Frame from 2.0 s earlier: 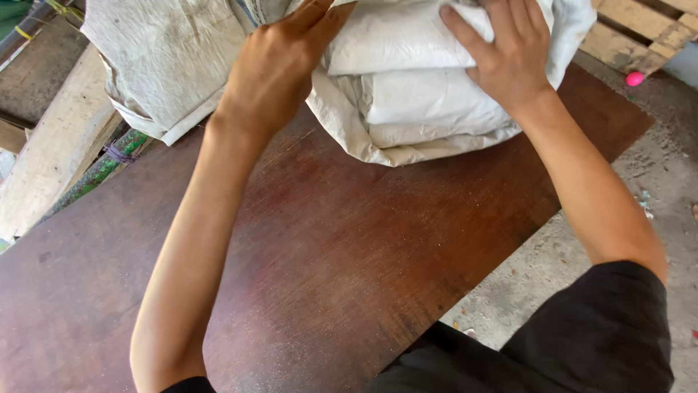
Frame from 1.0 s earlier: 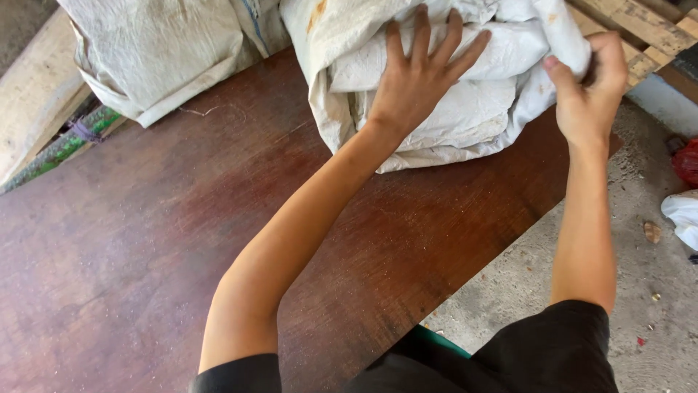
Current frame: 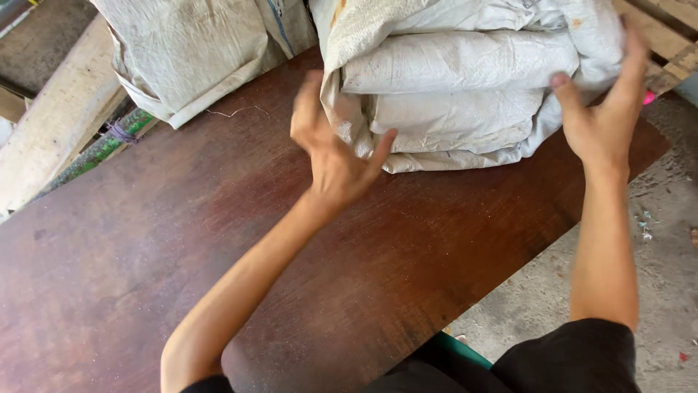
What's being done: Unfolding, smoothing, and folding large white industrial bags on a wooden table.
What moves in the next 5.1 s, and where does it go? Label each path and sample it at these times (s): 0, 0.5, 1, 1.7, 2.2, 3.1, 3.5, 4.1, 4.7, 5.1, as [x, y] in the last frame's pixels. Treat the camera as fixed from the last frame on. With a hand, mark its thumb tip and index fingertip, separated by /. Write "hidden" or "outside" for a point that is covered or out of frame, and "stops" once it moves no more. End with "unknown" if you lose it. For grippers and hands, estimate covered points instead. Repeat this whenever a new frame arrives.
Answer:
large white sack of rolled bags: [469, 74] [469, 79] [433, 98] stops
plain white woven bag: [458, 62] [458, 62] [458, 62] [458, 62] [458, 62] [458, 62] [458, 62] [458, 62] [454, 91] [384, 113]
left hand: [389, 133]/[334, 93] [362, 74]/[320, 51] [344, 122]/[303, 86] [248, 247]/[242, 227] [248, 246]/[243, 227] [248, 246]/[244, 227] [249, 245]/[244, 227] [292, 226]/[293, 201] [391, 151]/[382, 101] [387, 158]/[370, 102]
right hand: [555, 81]/[623, 29] [594, 115]/[613, 91] [399, 161]/[393, 153] [270, 238]/[283, 230] [270, 237]/[283, 229] [270, 236]/[282, 229] [269, 236]/[280, 229] [355, 128]/[355, 90] [408, 102]/[414, 44] [375, 157]/[367, 98]

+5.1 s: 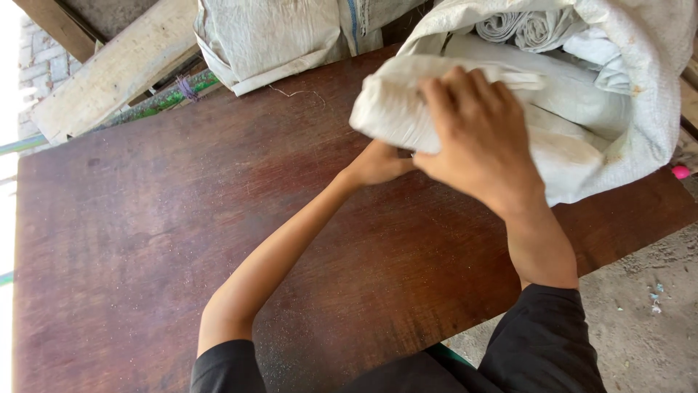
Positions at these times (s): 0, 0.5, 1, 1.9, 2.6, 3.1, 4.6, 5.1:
plain white woven bag: [447, 107] [299, 182] [301, 206] [274, 201] [278, 195] [259, 156] [255, 195] [259, 207]
left hand: [428, 157]/[423, 102] [257, 164]/[280, 136] [259, 180]/[265, 151] [186, 155]/[182, 142] [120, 132]/[112, 127] [285, 192]/[305, 166] [302, 272]/[296, 190] [273, 226]/[242, 186]
right hand: [423, 150]/[432, 92] [316, 195]/[292, 201] [329, 275]/[327, 232] [333, 244]/[347, 222] [352, 177]/[353, 163] [355, 134]/[351, 117] [335, 197]/[335, 154] [326, 240]/[304, 196]

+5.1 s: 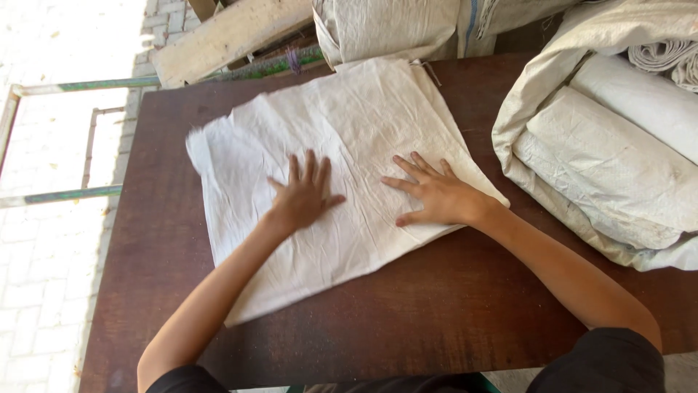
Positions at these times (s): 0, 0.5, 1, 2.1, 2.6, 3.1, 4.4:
plain white woven bag: [338, 180] [332, 215] [231, 217] [209, 137] [217, 119] [215, 113] [220, 115]
left hand: [345, 201]/[325, 156] [355, 258]/[350, 202] [289, 222]/[261, 185] [251, 137]/[234, 121] [246, 101]/[230, 87] [265, 128]/[243, 109] [472, 185]/[486, 165]
right hand: [396, 227]/[383, 179] [422, 217]/[443, 183] [338, 198]/[336, 178] [279, 105]/[277, 69] [252, 146]/[258, 114] [262, 117]/[269, 90] [535, 154]/[528, 150]

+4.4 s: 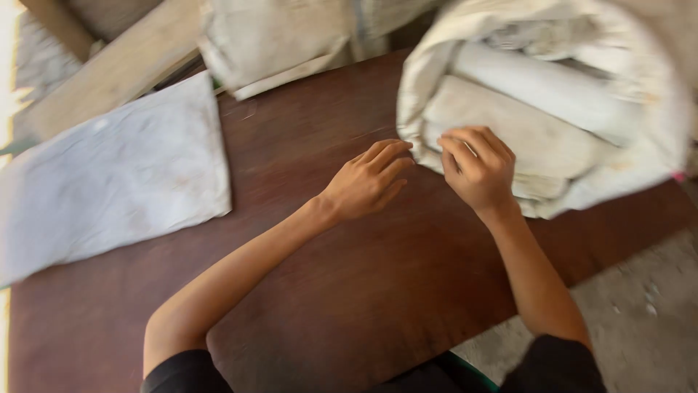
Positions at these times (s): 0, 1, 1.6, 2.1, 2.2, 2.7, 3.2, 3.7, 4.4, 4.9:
white woven bag with handwriting: [513, 131] [513, 140] [351, 203] [342, 232] [345, 237] [349, 246] [342, 223] [346, 213] [348, 210] [348, 222]
left hand: [403, 184]/[409, 163] [450, 132]/[468, 102] [301, 245]/[295, 194] [310, 265]/[301, 233] [309, 266]/[296, 242] [272, 230]/[277, 225] [243, 228]/[238, 224] [288, 244]/[284, 230] [281, 265]/[308, 243] [317, 296]/[312, 256]
right hand: [445, 144]/[439, 142] [461, 153]/[487, 110] [367, 224]/[355, 190] [371, 241]/[353, 210] [375, 242]/[360, 213] [385, 252]/[354, 204] [380, 187]/[378, 177] [404, 152]/[394, 169] [379, 194]/[376, 183] [358, 239]/[346, 213]

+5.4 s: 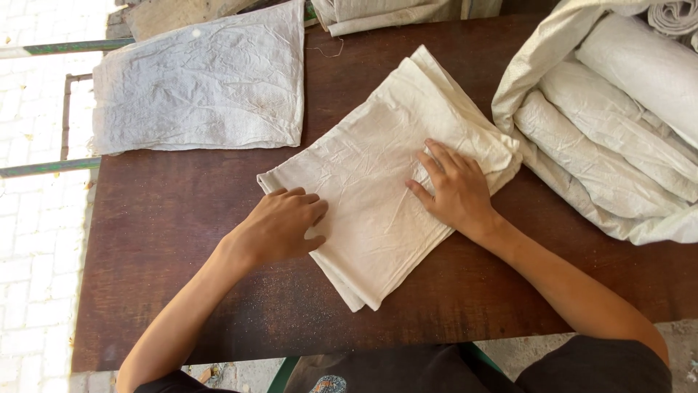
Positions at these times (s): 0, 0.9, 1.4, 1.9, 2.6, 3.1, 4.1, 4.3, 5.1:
white woven bag with handwriting: [387, 180] [383, 177] [377, 151] [393, 175] [204, 87] [208, 99] [216, 100] [217, 102] [219, 85]
left hand: [328, 240]/[312, 225] [281, 147]/[276, 142] [271, 140]/[246, 125] [275, 173]/[268, 171] [81, 34]/[30, 6] [162, 121]/[126, 97] [181, 99]/[155, 90] [192, 101]/[150, 80] [259, 120]/[251, 89]
right hand: [408, 185]/[420, 152] [422, 215]/[421, 205] [376, 182]/[370, 149] [389, 122]/[397, 91] [247, 68]/[242, 28] [275, 96]/[270, 75] [275, 110]/[274, 90] [258, 111]/[258, 76] [286, 126]/[281, 102]

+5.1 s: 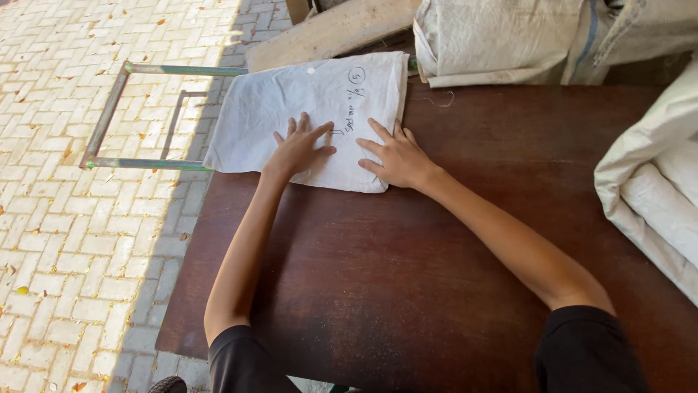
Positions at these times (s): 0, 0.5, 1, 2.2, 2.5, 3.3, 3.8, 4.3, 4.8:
white woven bag with black print: [682, 162] [682, 162] outside [560, 227] [503, 218] [474, 185] [501, 192] [502, 194] [497, 197]
left hand: [334, 154]/[331, 126] [449, 178]/[463, 150] [637, 238]/[662, 202] [503, 211]/[503, 178] [440, 174]/[450, 183] [396, 156]/[397, 148] [424, 154]/[412, 135] [416, 192]/[441, 168] [387, 179]/[367, 122]
right hand: [360, 164]/[357, 141] [605, 200]/[601, 198] outside [478, 251]/[491, 209] [455, 258]/[464, 221] [467, 259]/[476, 226] [466, 256]/[476, 230] [476, 280]/[500, 254] [479, 271]/[490, 250]

